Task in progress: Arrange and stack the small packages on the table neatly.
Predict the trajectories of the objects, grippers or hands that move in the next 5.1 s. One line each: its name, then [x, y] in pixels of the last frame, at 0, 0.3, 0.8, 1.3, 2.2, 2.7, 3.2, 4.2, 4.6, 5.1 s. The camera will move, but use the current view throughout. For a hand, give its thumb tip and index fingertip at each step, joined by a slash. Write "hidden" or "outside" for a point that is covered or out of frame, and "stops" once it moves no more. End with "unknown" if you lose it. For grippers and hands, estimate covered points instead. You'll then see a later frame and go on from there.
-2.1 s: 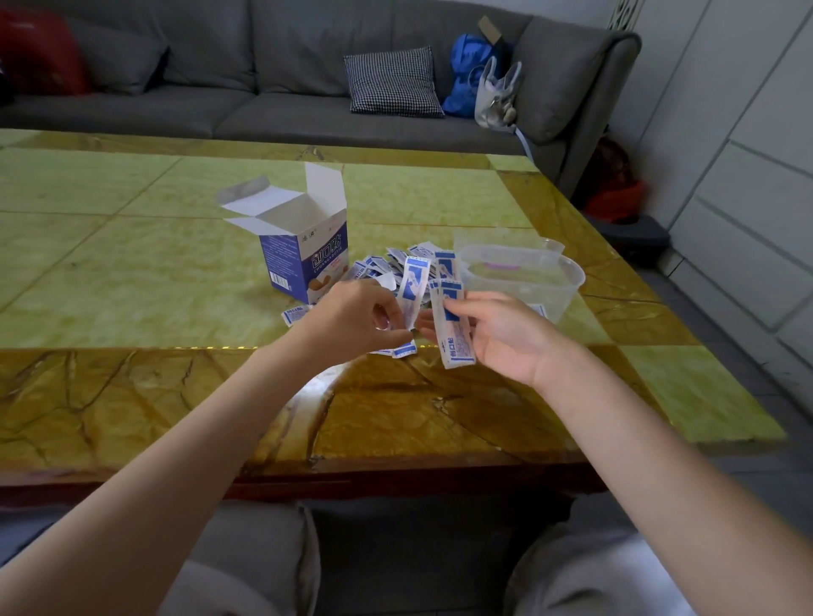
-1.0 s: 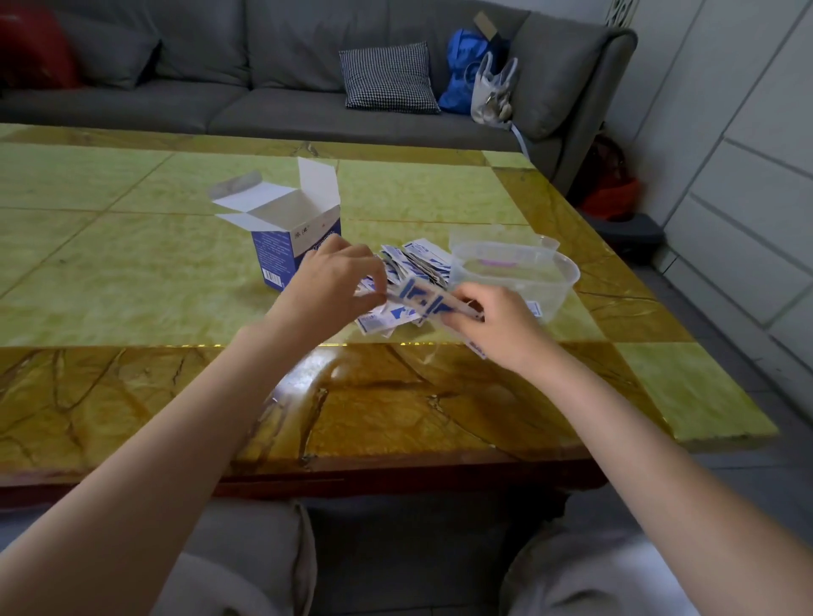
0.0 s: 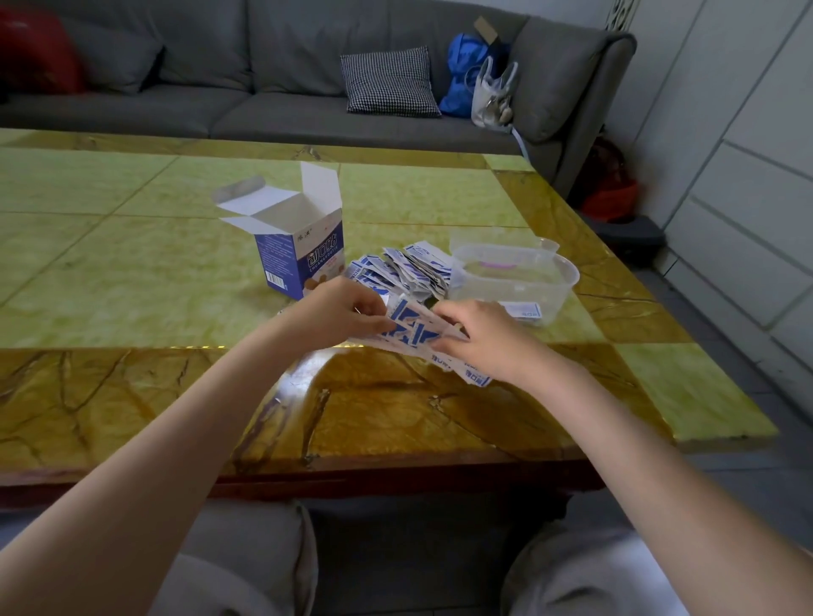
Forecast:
small stack of bandage packets: [432, 343] [460, 297] [445, 304] [434, 317] [457, 339] [444, 338] [447, 340] [516, 274] [518, 288] [520, 288]
left hand: [396, 323]/[385, 331] [385, 300]/[381, 298] [397, 279]/[391, 284] [409, 327]/[405, 306] [428, 335]/[430, 319] [409, 317]/[417, 295] [408, 320]/[419, 313] [471, 266]/[473, 265] [472, 278]/[474, 284] [474, 273]/[474, 278]
right hand: [425, 339]/[421, 326] [442, 283]/[449, 285] [430, 293]/[421, 282] [457, 316]/[458, 319] [475, 344]/[461, 328] [467, 339]/[453, 332] [472, 334]/[450, 322] [527, 269]/[525, 275] [532, 287]/[525, 291] [531, 276]/[524, 288]

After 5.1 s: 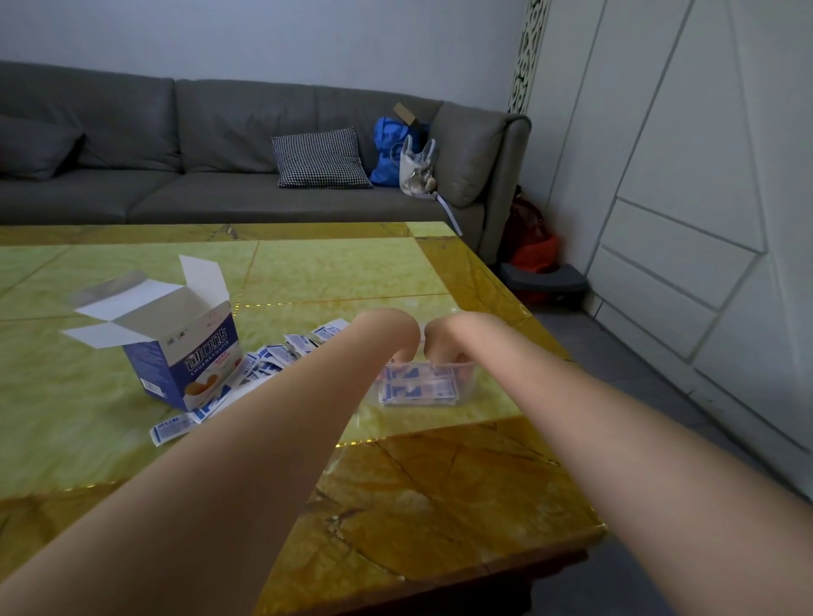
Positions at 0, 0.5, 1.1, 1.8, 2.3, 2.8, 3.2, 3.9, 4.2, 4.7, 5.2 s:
small stack of bandage packets: [418, 376] [417, 377] [404, 387] stops
small stack of bandage packets: hidden hidden hidden [313, 429] [309, 354] [311, 395] [312, 387] [326, 368] [299, 406] [295, 394] [294, 403]
open blue and white carton: [182, 351] [182, 351] [182, 351] [182, 351] [182, 351] [182, 351] [182, 351] [182, 351] [162, 339] [156, 342] [156, 342]
left hand: [384, 355]/[382, 361] [397, 353]/[388, 361] [389, 300]/[379, 317] [262, 418]/[264, 395] [261, 397]/[262, 392] [250, 389]/[264, 389] [259, 375]/[272, 364] [253, 390]/[281, 353] [223, 403]/[221, 387] [224, 391]/[225, 389] [225, 386]/[222, 351]
right hand: [441, 353]/[437, 365] [437, 361]/[447, 376] [412, 310]/[421, 326] [298, 433]/[300, 427] [312, 335]/[313, 348] [308, 380]/[306, 399] [307, 374]/[293, 371] [333, 349]/[322, 350] [303, 389]/[294, 368] [291, 373]/[277, 376] [290, 376]/[286, 383]

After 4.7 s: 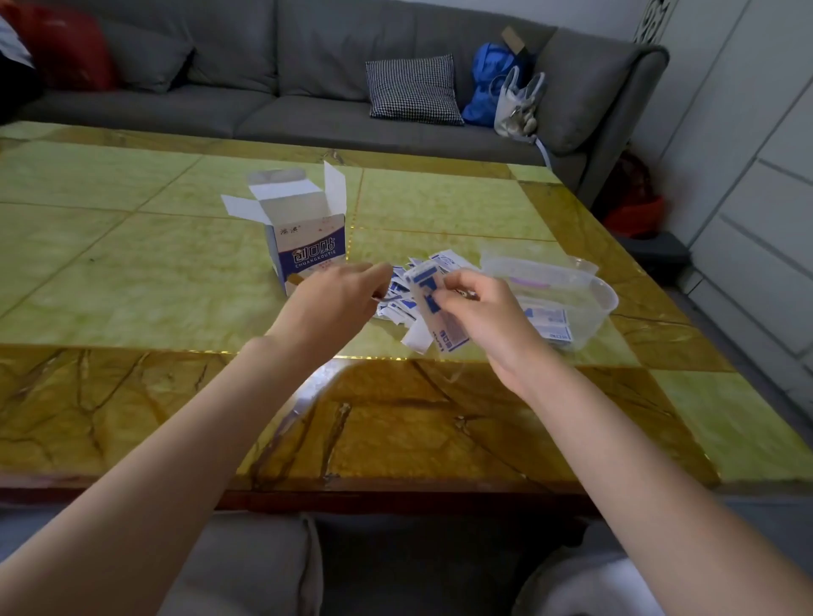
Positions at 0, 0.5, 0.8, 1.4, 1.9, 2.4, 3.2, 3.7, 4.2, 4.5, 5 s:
small stack of bandage packets: [437, 306] [433, 315] [408, 346] [454, 267] [466, 339] [428, 322] [440, 349] [444, 340] [448, 315] [522, 253] [540, 297]
left hand: [371, 294]/[373, 292] [369, 291]/[368, 260] [344, 323]/[324, 322] [420, 320]/[403, 294] [393, 293]/[397, 297] [413, 324]/[420, 311] [433, 343]/[426, 339] [411, 323]/[413, 314] [411, 308]/[411, 302] [477, 243]/[478, 241] [505, 271]/[507, 274]
right hand: [435, 286]/[423, 287] [431, 289]/[427, 295] [419, 334]/[408, 329] [461, 266]/[454, 257] [455, 322]/[446, 322] [443, 319]/[431, 311] [452, 347]/[439, 334] [468, 346]/[455, 334] [480, 312]/[464, 303] [555, 252]/[549, 235] [578, 284]/[563, 285]

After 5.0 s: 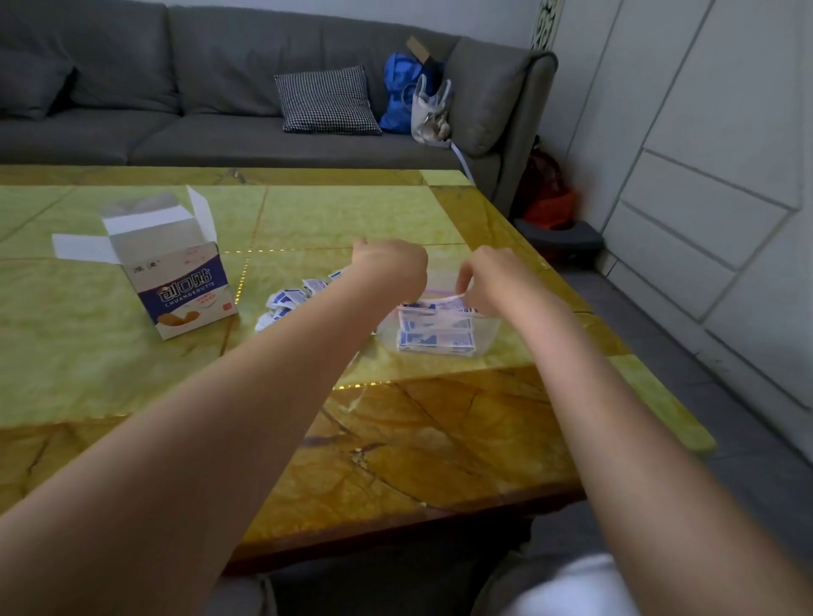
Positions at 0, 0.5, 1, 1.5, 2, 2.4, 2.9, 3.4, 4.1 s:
small stack of bandage packets: [434, 306] [437, 326] [438, 327] [428, 332] stops
loose pile of bandage packets: [299, 301] [299, 301] [299, 301] [299, 301] [294, 333] [275, 337] [223, 378] [234, 364] [189, 346]
left hand: [400, 282]/[400, 286] [412, 287]/[410, 300] [416, 290]/[401, 304] [356, 229]/[352, 242] [300, 343]/[304, 291] [265, 346]/[286, 315] [255, 320]/[252, 307] [303, 362]/[308, 297] [324, 394]/[343, 337]
right hand: [473, 288]/[462, 290] [477, 304]/[475, 302] [465, 299]/[469, 310] [390, 238]/[382, 267] [306, 281]/[313, 248] [290, 309]/[311, 304] [290, 346]/[281, 325] [344, 349]/[318, 299] [342, 398]/[336, 354]

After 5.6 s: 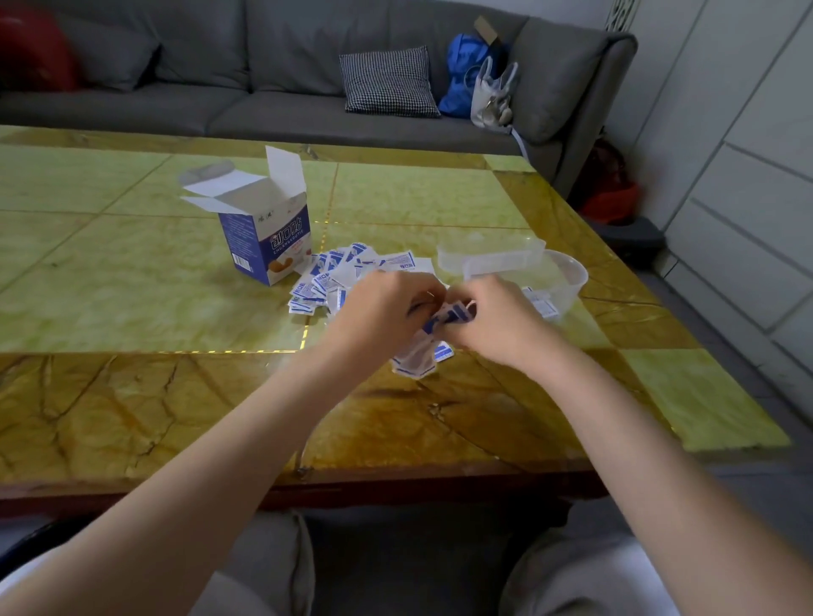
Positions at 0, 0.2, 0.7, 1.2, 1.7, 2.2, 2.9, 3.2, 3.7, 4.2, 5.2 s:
small stack of bandage packets: [447, 318] [435, 302] [445, 314] [454, 349] [435, 296] [373, 356] [438, 306] [456, 310] [442, 291] [433, 323] [447, 306]
left hand: [431, 296]/[441, 294] [411, 293]/[422, 293] [410, 305]/[437, 293] [429, 346]/[433, 331] [389, 286]/[392, 289] [362, 345]/[359, 318] [356, 313]/[354, 306] [384, 331]/[383, 324] [375, 293]/[388, 277] [366, 335]/[362, 325] [423, 349]/[424, 296]
right hand: [435, 331]/[434, 325] [437, 285]/[431, 287] [467, 306]/[453, 299] [463, 346]/[455, 337] [425, 294]/[430, 291] [380, 348]/[371, 339] [445, 308]/[436, 302] [448, 296]/[458, 311] [439, 279]/[429, 277] [431, 308]/[427, 301] [434, 296]/[436, 291]

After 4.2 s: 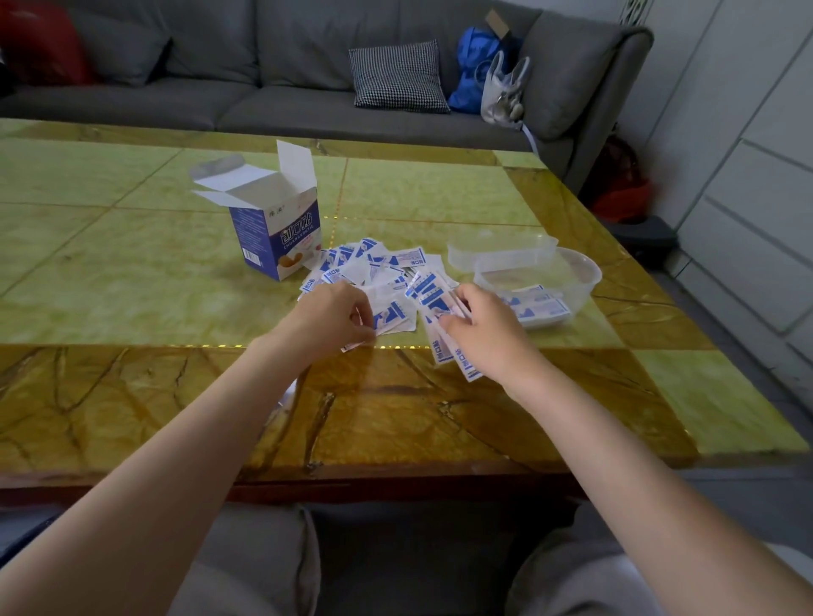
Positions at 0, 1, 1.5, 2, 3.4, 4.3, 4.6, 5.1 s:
small stack of bandage packets: [443, 320] [458, 303] [435, 351] [430, 335] [528, 261] [531, 304] [530, 306] [523, 306]
left hand: [375, 332]/[371, 322] [433, 347]/[434, 293] [409, 342]/[409, 336] [396, 316]/[401, 305] [497, 255]/[493, 240] [524, 272]/[495, 286] [518, 280]/[491, 299] [530, 268]/[488, 298]
right hand: [441, 306]/[436, 298] [445, 293]/[447, 288] [442, 354]/[445, 332] [459, 342]/[443, 323] [554, 255]/[550, 249] [543, 286]/[558, 294] [546, 281]/[559, 290] [556, 300]/[562, 299]

